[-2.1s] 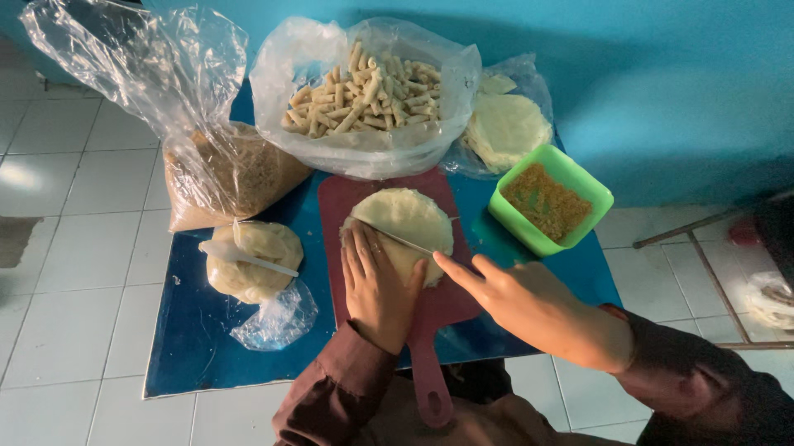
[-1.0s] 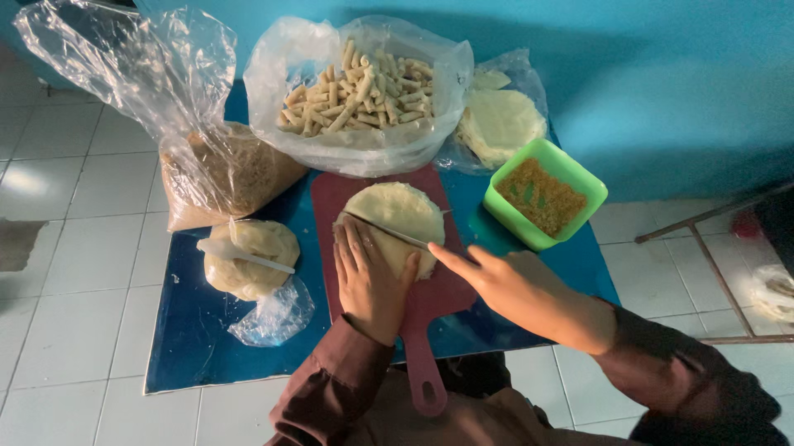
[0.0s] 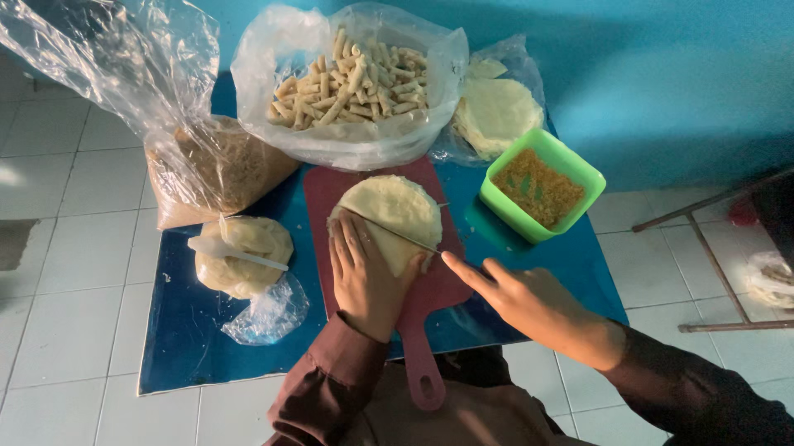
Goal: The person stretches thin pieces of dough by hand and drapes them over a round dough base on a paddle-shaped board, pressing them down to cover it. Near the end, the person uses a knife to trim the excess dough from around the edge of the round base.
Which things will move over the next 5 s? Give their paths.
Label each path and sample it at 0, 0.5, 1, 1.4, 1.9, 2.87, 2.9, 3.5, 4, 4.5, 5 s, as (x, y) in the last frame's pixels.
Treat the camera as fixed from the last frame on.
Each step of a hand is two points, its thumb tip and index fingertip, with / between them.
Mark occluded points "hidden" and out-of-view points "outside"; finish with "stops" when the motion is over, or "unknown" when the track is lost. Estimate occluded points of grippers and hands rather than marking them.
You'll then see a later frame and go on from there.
knife with purple handle: (427, 249) (410, 236) (425, 241) (420, 239) (406, 236) (446, 259) (449, 260) (432, 248) (392, 227) (418, 233) (479, 262)
right hand: (507, 278)/(445, 251) (466, 261)/(420, 235) (494, 271)/(444, 249) (490, 269)/(439, 245) (467, 260)/(417, 239) (535, 300)/(477, 271) (540, 303)/(479, 273) (514, 287)/(460, 256) (453, 250)/(398, 224) (482, 261)/(427, 232) (598, 316)/(532, 273)

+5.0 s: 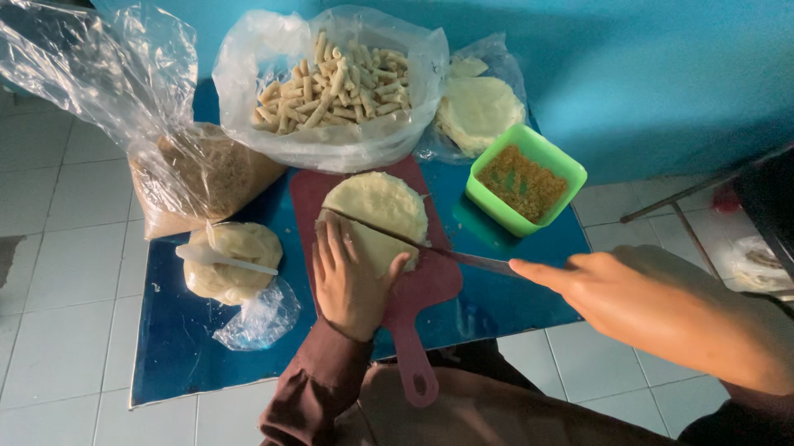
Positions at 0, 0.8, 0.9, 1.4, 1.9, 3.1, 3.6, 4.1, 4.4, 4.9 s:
knife with purple handle: (469, 259) (344, 140) (330, 139) (316, 171) (391, 234) (397, 223) (427, 236) (408, 232) (410, 230) (397, 232)
left hand: (398, 252)/(338, 221) (350, 234)/(322, 211) (349, 235)/(322, 206) (337, 247)/(323, 205) (335, 228)/(304, 216) (340, 229)/(322, 220) (342, 231)/(323, 223) (342, 233)/(311, 218) (338, 237)/(312, 222) (339, 233)/(304, 214)
right hand: (586, 306)/(522, 267) (392, 189)/(382, 179) (371, 179)/(356, 172) (360, 204)/(351, 185) (448, 258)/(404, 231) (446, 222)/(408, 219) (507, 247)/(449, 231) (470, 249)/(423, 226) (468, 243)/(423, 218) (456, 245)/(408, 218)

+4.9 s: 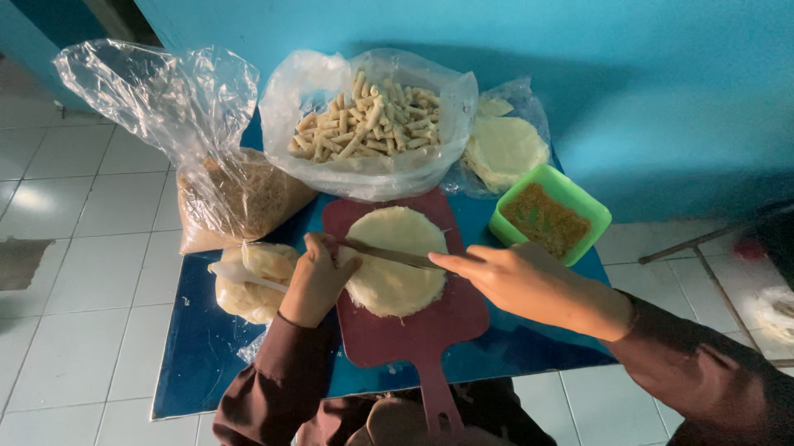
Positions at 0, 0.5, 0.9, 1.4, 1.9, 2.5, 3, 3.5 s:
knife with purple handle: (419, 261) (420, 265) (412, 262) (430, 264) (437, 265) (505, 216) (487, 255) (485, 283)
half-round stack of dough sheets: (392, 285) (392, 285) (392, 285) (392, 285) (392, 285) (390, 289) (387, 289) (406, 254)
left hand: (359, 257)/(326, 236) (359, 260)/(323, 228) (358, 258)/(326, 231) (356, 256)/(332, 240) (354, 264)/(336, 251) (359, 276)/(352, 246) (365, 286)/(355, 246) (374, 242)/(365, 208)
right hand: (476, 277)/(431, 248) (495, 283)/(436, 262) (474, 281)/(421, 257) (502, 284)/(444, 260) (519, 284)/(458, 262) (539, 250)/(531, 206) (515, 300)/(502, 265) (436, 274)/(430, 234)

